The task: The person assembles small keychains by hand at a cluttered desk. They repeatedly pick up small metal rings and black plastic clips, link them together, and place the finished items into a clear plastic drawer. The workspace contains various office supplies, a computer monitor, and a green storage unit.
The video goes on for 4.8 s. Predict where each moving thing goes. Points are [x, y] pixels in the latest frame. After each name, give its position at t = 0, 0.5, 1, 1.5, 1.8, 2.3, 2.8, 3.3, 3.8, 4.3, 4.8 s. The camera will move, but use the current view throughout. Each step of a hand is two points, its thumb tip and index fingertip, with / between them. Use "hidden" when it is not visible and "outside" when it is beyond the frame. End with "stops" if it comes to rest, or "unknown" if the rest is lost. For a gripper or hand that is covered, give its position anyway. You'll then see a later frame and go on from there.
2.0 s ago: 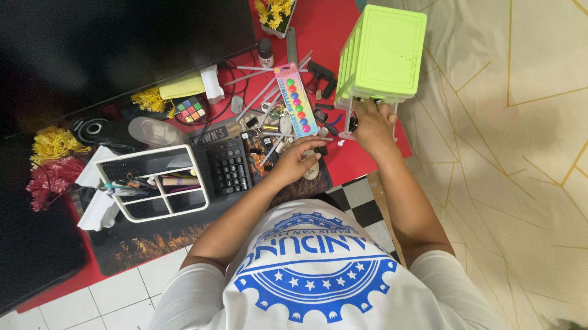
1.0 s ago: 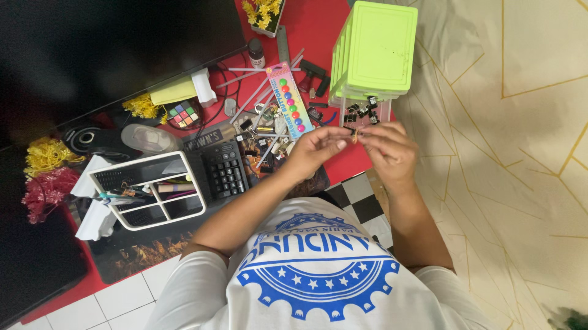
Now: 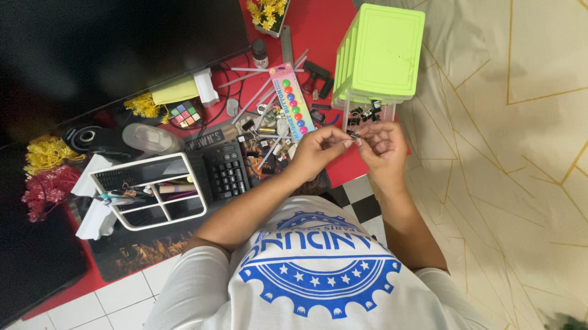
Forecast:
small black binder clip: [353, 135] [344, 139] [338, 141] [332, 140] [324, 135] [277, 139] [224, 159] [200, 177] [205, 180] [199, 179] [225, 161]
thin brown rubber band: hidden hidden hidden hidden hidden hidden hidden [190, 165] [191, 167] [192, 169] [220, 159]
left hand: [348, 145]/[349, 143] [341, 146]/[341, 146] [329, 138]/[333, 140] [328, 135]/[332, 135] [319, 137]/[324, 130] [275, 146]/[270, 137] [220, 177]/[226, 167] [191, 188]/[194, 175] [195, 189]/[190, 172] [191, 188]/[185, 163] [221, 169]/[222, 159]
right hand: [358, 143]/[373, 129] [350, 145]/[349, 137] [342, 147]/[340, 141] [329, 147]/[329, 143] [321, 145]/[320, 138] [282, 135]/[283, 136] [226, 152]/[226, 153] [210, 179]/[207, 176] [213, 177]/[213, 178] [206, 178]/[206, 178] [228, 163]/[229, 161]

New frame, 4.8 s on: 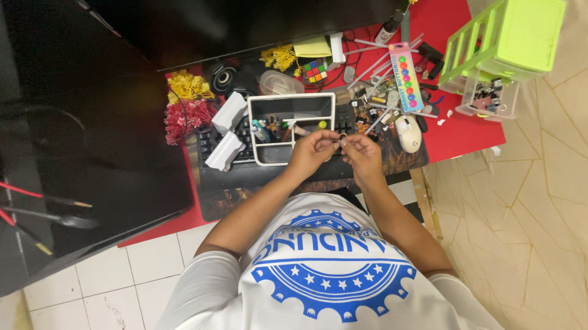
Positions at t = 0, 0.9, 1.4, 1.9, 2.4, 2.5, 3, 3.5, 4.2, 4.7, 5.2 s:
small black binder clip: [341, 139] [405, 120] [423, 126] [424, 128] [422, 128] [421, 128] [418, 131] [418, 131] [418, 128] [420, 124] [426, 126]
thin brown rubber band: [344, 135] [409, 119] hidden hidden hidden hidden hidden [420, 146] hidden hidden hidden
left hand: [336, 148]/[337, 138] [397, 128]/[398, 118] [414, 133]/[417, 124] [414, 136]/[417, 127] [412, 135]/[415, 125] [412, 135]/[416, 127] [412, 138]/[415, 129] [413, 137]/[415, 130] [411, 134]/[412, 126] [412, 131]/[415, 122] [416, 134]/[421, 127]
right hand: [345, 142]/[345, 140] [424, 128]/[426, 121] [430, 132]/[434, 124] [433, 135]/[440, 130] [435, 133]/[435, 126] [430, 136]/[432, 128] [426, 139]/[430, 133] [429, 139]/[429, 134] [429, 130]/[430, 128] [431, 130]/[427, 125] [430, 133]/[434, 128]

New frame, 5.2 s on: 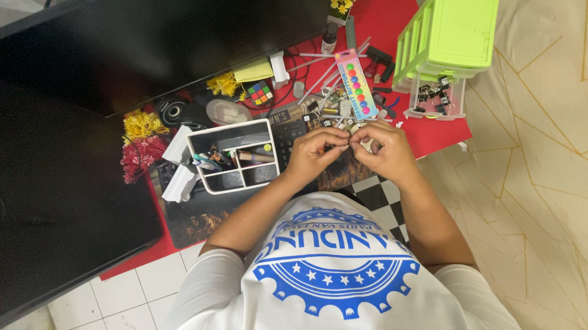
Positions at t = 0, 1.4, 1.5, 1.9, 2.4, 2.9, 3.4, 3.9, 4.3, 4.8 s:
left hand: [341, 149]/[343, 142] [336, 140]/[336, 133] [337, 141]/[337, 135] [339, 143]/[337, 137] [340, 144]/[337, 138] [338, 145]/[335, 138] [339, 146]/[336, 139] [334, 140]/[332, 135] [341, 147]/[338, 141] [342, 148]/[339, 140]

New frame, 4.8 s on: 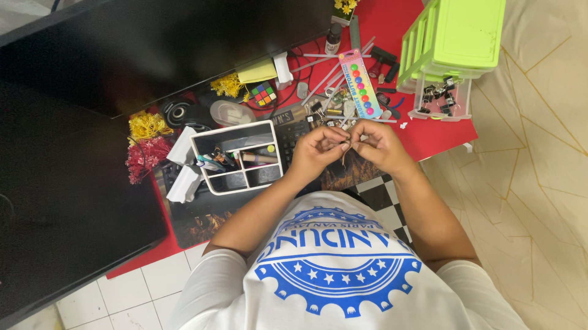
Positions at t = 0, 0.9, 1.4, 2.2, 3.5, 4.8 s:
thin brown rubber band: [345, 157] [343, 156] [349, 155] [341, 146] [343, 141] [350, 135]
left hand: [345, 147]/[342, 139] [342, 147]/[342, 139] [346, 151]/[344, 143] [338, 145]/[339, 136] [337, 138]/[336, 131] [337, 135]/[339, 131]
right hand: [355, 147]/[355, 143] [355, 148]/[353, 143] [356, 147]/[355, 143] [352, 143]/[350, 136] [352, 133]/[348, 129] [362, 123]/[361, 119]

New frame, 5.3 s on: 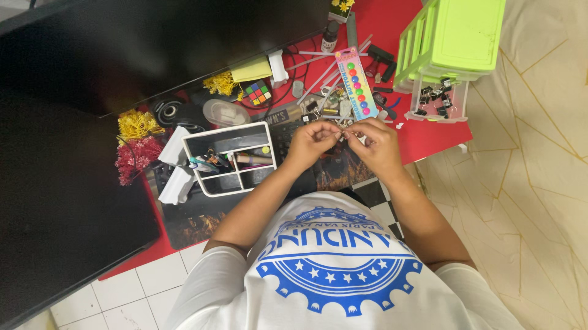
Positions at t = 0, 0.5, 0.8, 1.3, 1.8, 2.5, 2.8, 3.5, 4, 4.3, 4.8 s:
small black binder clip: [343, 135] [346, 134] [352, 136] [359, 139] [365, 135] [374, 133] [389, 126] [423, 110] hidden hidden hidden
thin brown rubber band: [343, 139] [352, 129] [354, 135] [359, 140] [365, 136] [372, 131] [376, 128] hidden hidden hidden hidden
black binder clip with white label: hidden hidden hidden hidden hidden hidden hidden hidden hidden [294, 125] [285, 133]
left hand: [337, 136]/[339, 133] [343, 138]/[342, 134] [347, 141]/[347, 136] [355, 144]/[355, 140] [361, 140]/[363, 137] [367, 138]/[368, 135] [368, 134]/[372, 132] [365, 132]/[368, 121] [300, 121]/[302, 113] [290, 133]/[288, 121] [293, 136]/[292, 122]
right hand: [348, 135]/[347, 128] [364, 131]/[366, 120] [357, 140]/[358, 133] [362, 140]/[363, 137] [367, 137]/[368, 132] [373, 135]/[378, 132] [385, 126]/[386, 126] [430, 110]/[427, 105] [386, 117]/[389, 114] [326, 149]/[319, 140] [319, 140]/[322, 137]

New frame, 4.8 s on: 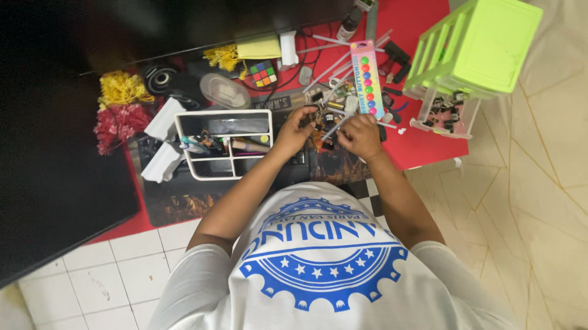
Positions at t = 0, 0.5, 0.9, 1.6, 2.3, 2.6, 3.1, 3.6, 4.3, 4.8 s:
black binder clip with white label: [306, 120] [316, 117] [319, 120] [326, 124] [332, 120] [353, 128] [403, 101] [457, 79] [441, 77] [424, 78]
left hand: [314, 125]/[315, 110] [316, 124]/[317, 110] [315, 126]/[316, 111] [324, 128]/[325, 115] [329, 129]/[328, 111] [349, 134]/[357, 119] [405, 115]/[410, 90] [462, 94]/[465, 58] [439, 100]/[443, 58] [417, 105]/[416, 68]
right hand: [339, 133]/[343, 130] [337, 129]/[325, 115] [329, 127]/[327, 113] [340, 139]/[327, 122] [337, 126]/[339, 120] [357, 137]/[364, 116] [420, 98]/[419, 88] [492, 77]/[486, 68] [450, 101]/[454, 88] [435, 101]/[434, 89]

